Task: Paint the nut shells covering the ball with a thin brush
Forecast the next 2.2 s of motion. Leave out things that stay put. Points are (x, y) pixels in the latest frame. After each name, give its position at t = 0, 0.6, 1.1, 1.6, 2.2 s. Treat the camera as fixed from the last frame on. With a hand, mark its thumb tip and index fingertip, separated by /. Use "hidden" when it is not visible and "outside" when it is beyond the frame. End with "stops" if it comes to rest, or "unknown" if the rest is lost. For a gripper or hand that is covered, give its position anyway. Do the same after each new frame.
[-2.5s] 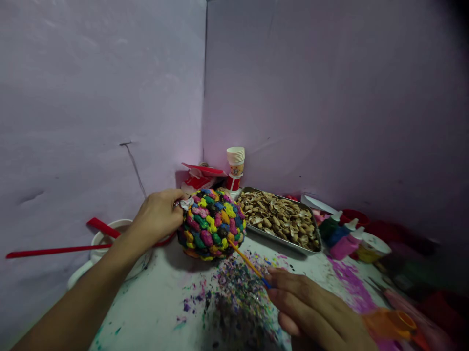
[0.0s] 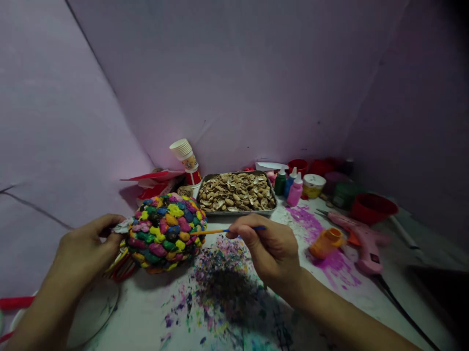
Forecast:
multicolored nut shell ball: (166, 232) (165, 232) (160, 234) (165, 235) (186, 245)
thin blue and orange paintbrush: (227, 231) (228, 211) (219, 211) (220, 210) (242, 209)
right hand: (240, 227)/(231, 236) (250, 202)/(239, 204) (215, 247)/(210, 236) (217, 254)/(216, 238) (240, 250)/(235, 245)

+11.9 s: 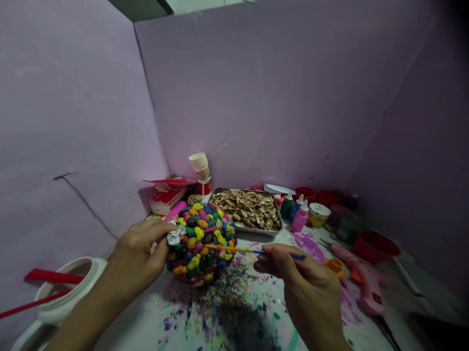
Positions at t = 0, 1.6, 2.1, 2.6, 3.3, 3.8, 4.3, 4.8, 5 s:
thin blue and orange paintbrush: (254, 252) (381, 237) (350, 255) (373, 239) (296, 241) (287, 246) (285, 241) (287, 245) (284, 245)
right hand: (266, 246)/(264, 252) (383, 208)/(420, 252) (335, 242)/(365, 268) (397, 234)/(382, 235) (313, 233)/(298, 241) (301, 238)/(289, 254) (303, 236)/(289, 247) (302, 238)/(289, 252) (299, 235)/(288, 247)

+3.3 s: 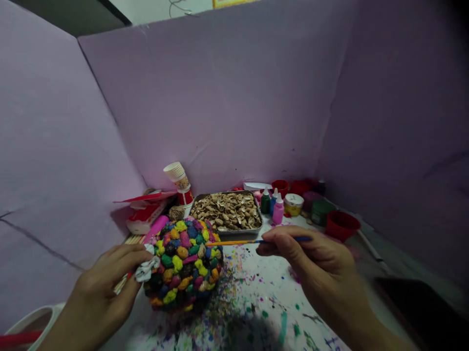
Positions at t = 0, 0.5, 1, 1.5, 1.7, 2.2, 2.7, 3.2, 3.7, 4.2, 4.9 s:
thin blue and orange paintbrush: (258, 242) (250, 249) (251, 243) (252, 247) (250, 247) (245, 237) (235, 242) (234, 243) (230, 241) (226, 242) (217, 246)
right hand: (271, 231)/(261, 241) (262, 238)/(253, 256) (265, 236)/(256, 248) (264, 237)/(255, 254) (261, 235)/(254, 248) (262, 223)/(256, 233) (248, 227)/(244, 239) (244, 222)/(248, 242) (239, 219)/(241, 236) (232, 225)/(235, 237) (229, 235)/(231, 247)

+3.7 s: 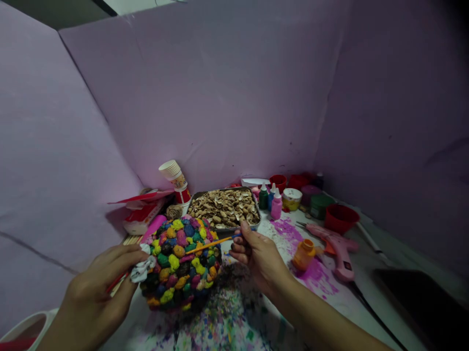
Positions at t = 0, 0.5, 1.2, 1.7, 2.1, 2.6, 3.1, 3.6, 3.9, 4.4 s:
thin blue and orange paintbrush: (227, 239) (223, 239) (214, 245) (209, 246) (208, 246) (262, 221) (243, 240) (241, 243) (239, 252) (246, 244)
right hand: (236, 216)/(239, 233) (229, 223)/(232, 234) (226, 233)/(229, 245) (220, 241)/(226, 247) (226, 238)/(229, 249) (277, 208)/(272, 215) (258, 231)/(253, 239) (254, 238)/(248, 245) (253, 245)/(247, 254) (258, 241)/(250, 252)

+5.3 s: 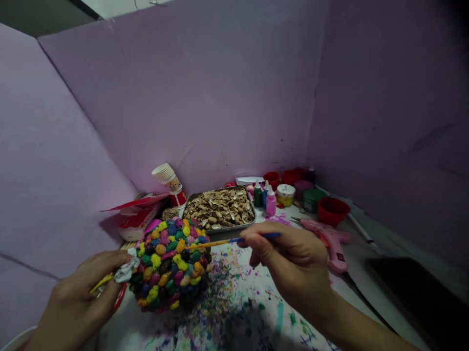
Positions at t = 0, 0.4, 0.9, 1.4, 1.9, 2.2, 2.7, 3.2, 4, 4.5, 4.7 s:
thin blue and orange paintbrush: (232, 240) (244, 236) (215, 264) (214, 256) (217, 257) (219, 256) (217, 255) (225, 248) (219, 259) (226, 246) (227, 247)
right hand: (248, 232)/(241, 244) (259, 223)/(254, 235) (229, 255)/(222, 266) (218, 246)/(227, 251) (223, 243)/(238, 253) (227, 241)/(238, 251) (229, 241)/(232, 244) (236, 235)/(238, 237) (232, 248)/(235, 250) (238, 231)/(243, 234) (238, 231)/(242, 234)

